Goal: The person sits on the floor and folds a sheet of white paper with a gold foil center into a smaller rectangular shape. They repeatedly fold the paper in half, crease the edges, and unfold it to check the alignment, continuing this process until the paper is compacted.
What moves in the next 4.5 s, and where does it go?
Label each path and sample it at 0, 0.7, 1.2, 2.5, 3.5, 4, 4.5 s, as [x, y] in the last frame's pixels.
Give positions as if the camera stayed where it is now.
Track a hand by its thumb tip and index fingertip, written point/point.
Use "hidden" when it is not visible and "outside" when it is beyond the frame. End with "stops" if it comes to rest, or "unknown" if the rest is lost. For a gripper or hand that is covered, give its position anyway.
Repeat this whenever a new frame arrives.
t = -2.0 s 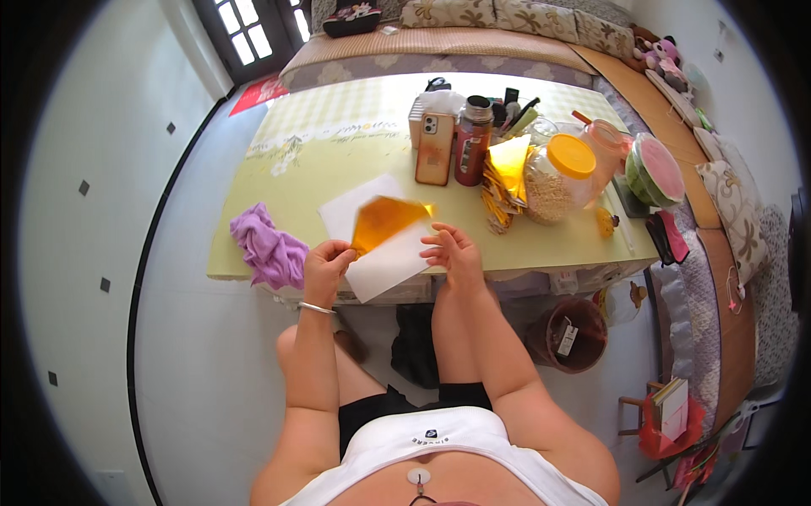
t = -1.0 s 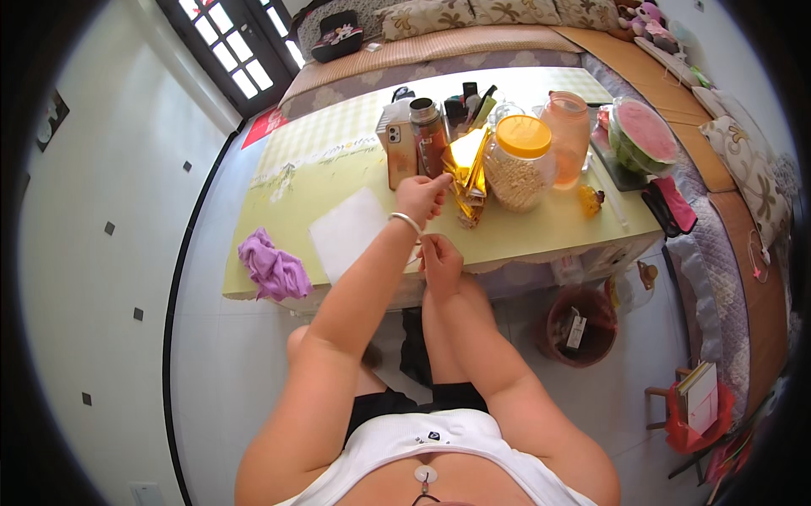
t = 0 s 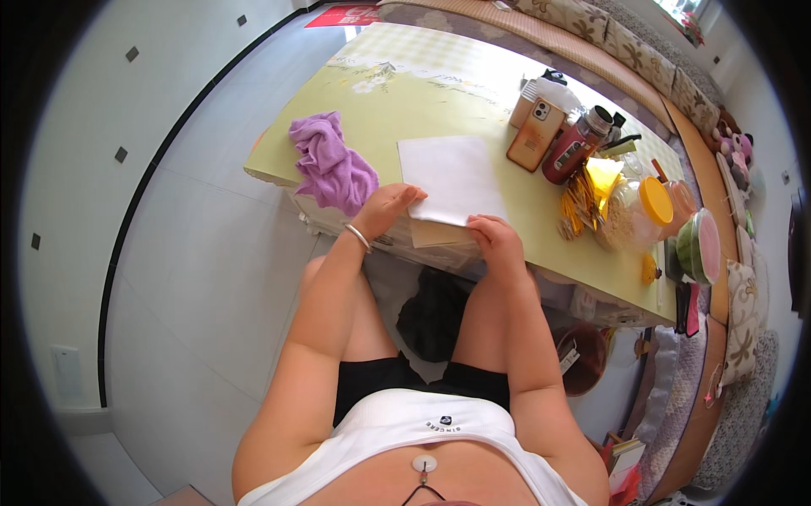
white-backed gold foil sheet: [450, 183] [447, 194] [457, 179] [455, 182] [455, 188] [461, 190] [462, 202]
left hand: [414, 186]/[424, 199] [423, 210]/[423, 203] [414, 188]/[403, 195] [421, 193]/[427, 185] [405, 187]/[398, 169] [408, 180]/[409, 182] [413, 197]/[406, 198]
right hand: [470, 229]/[470, 223] [474, 216]/[477, 208] [494, 191]/[502, 197] [485, 192]/[499, 195] [477, 187]/[479, 172] [490, 175]/[488, 181] [489, 197]/[489, 205]

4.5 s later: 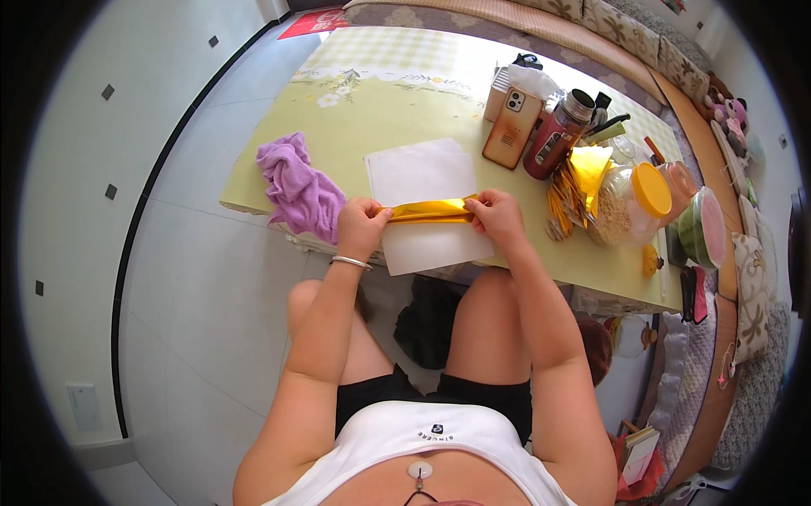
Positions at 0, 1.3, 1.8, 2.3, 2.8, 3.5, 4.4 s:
left hand: [388, 211]/[382, 213] [392, 215]/[378, 217] [392, 213]/[379, 214] [435, 266]/[414, 213] [415, 230]/[395, 205] [406, 218]/[416, 219] [402, 249]/[408, 233]
right hand: [469, 202]/[471, 209] [470, 213]/[476, 217] [421, 244]/[420, 211] [425, 255]/[432, 214] [469, 232]/[468, 223] [486, 239]/[482, 207] [475, 251]/[461, 241]

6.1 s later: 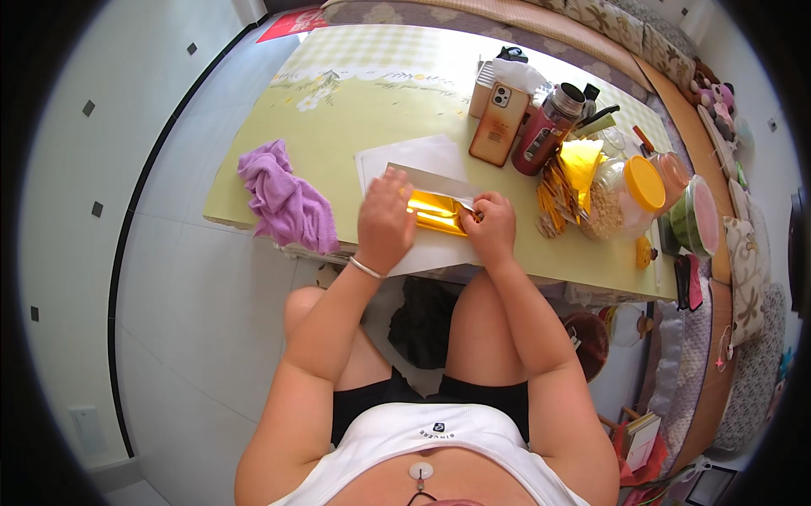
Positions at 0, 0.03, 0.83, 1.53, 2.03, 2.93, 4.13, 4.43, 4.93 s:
white-backed gold foil sheet: [432, 210] [433, 210] [433, 208] [431, 205] [430, 205] [409, 205] [421, 231] [424, 229] [427, 223]
left hand: [420, 217]/[411, 187] [428, 225]/[420, 192] [443, 252]/[433, 203] [439, 258]/[434, 204] [412, 234]/[392, 188] [428, 230]/[417, 235] [386, 256]/[393, 244] [394, 256]/[404, 244] [397, 223]/[388, 221]
right hand: [465, 212]/[473, 216] [464, 212]/[473, 216] [474, 209]/[479, 216] [434, 259]/[447, 213] [471, 235]/[468, 224] [443, 228]/[449, 203] [456, 266]/[443, 244] [437, 257]/[443, 246] [425, 242]/[435, 238]

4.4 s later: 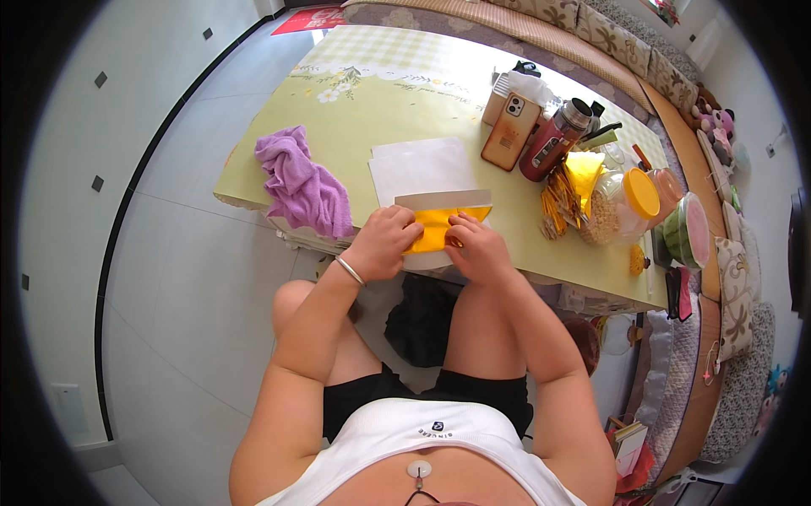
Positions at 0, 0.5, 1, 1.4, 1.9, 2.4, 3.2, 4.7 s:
white-backed gold foil sheet: [436, 223] [438, 217] [440, 216] [446, 213] [448, 222] [446, 228] [446, 226] [445, 189]
left hand: [405, 247]/[416, 235] [410, 216]/[401, 213] [416, 210]/[402, 209] [419, 213]/[417, 207] [425, 214]/[420, 199] [427, 230]/[433, 212] [411, 224]/[413, 212] [400, 189]/[400, 190]
right hand: [445, 250]/[452, 241] [435, 235]/[445, 233] [436, 232]/[445, 228] [436, 233]/[436, 213] [475, 215]/[476, 186] [465, 233]/[455, 207] [478, 233]/[476, 205] [494, 200]/[488, 196]

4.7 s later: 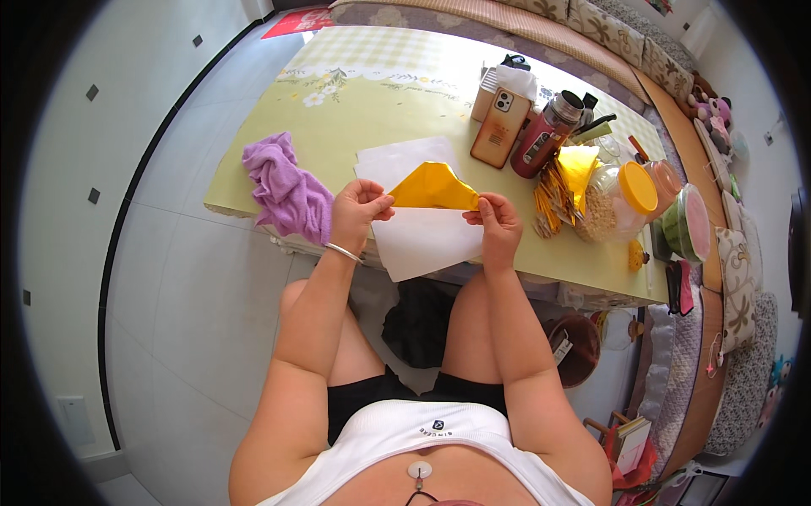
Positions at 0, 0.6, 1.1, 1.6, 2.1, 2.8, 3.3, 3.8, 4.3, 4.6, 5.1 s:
white-backed gold foil sheet: [432, 191] [426, 203] [427, 211] [429, 191] [571, 171] [579, 162] stops
white-backed gold foil sheet: [419, 230] [419, 230] [419, 230] [419, 230] [419, 230] [419, 230] [419, 205] [418, 206] [424, 217] [424, 216] [420, 207]
left hand: [387, 193]/[387, 193] [386, 204]/[387, 202] [389, 211]/[390, 209] [380, 208]/[381, 204] [539, 201]/[536, 200] [476, 204]/[462, 198] [410, 269]/[407, 239] [396, 239]/[394, 232] [384, 223]/[385, 217] [379, 224]/[372, 222] [377, 213]/[366, 220]
right hand: [484, 199]/[478, 196] [465, 207]/[461, 205] [456, 214]/[459, 211] [483, 199]/[474, 189] [458, 209]/[457, 208] [451, 205]/[450, 204] [459, 207]/[457, 204] [446, 235]/[443, 226] [454, 226]/[456, 211] [460, 223]/[461, 212] [456, 200]/[466, 207]

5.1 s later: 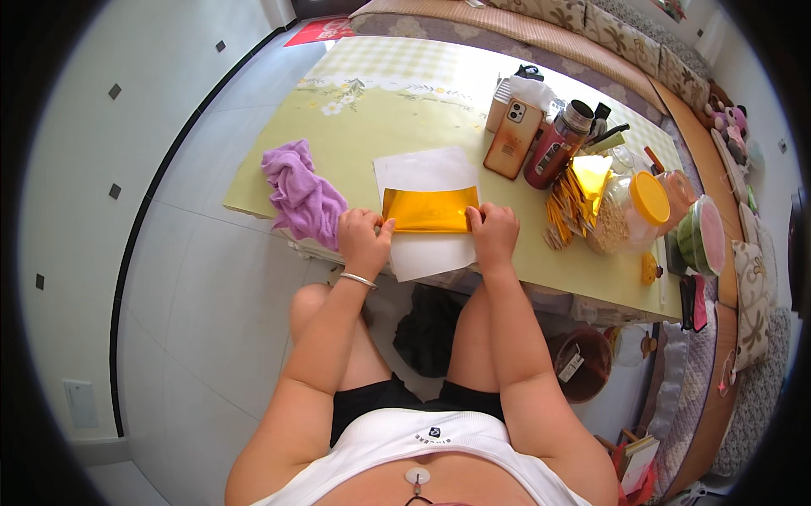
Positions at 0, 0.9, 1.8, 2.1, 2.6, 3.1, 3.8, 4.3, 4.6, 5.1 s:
white-backed gold foil sheet: [431, 215] [436, 212] [437, 213] [438, 214] [445, 221] [440, 222] [451, 228] [468, 246] [480, 255] [480, 260]
left hand: [390, 221]/[379, 227] [393, 215]/[382, 224] [389, 218]/[384, 219] [387, 217]/[383, 199] [434, 267]/[439, 225] [397, 229]/[390, 200] [406, 209]/[406, 207] [417, 223]/[413, 229] [427, 244]/[413, 241] [429, 245]/[417, 242]
right hand: [468, 210]/[479, 217] [474, 211]/[485, 216] [469, 210]/[484, 215] [468, 210]/[483, 214] [466, 206]/[484, 194] [488, 231]/[500, 208] [487, 210]/[487, 206] [497, 222]/[499, 229] [502, 231]/[505, 240] [504, 242]/[510, 247]

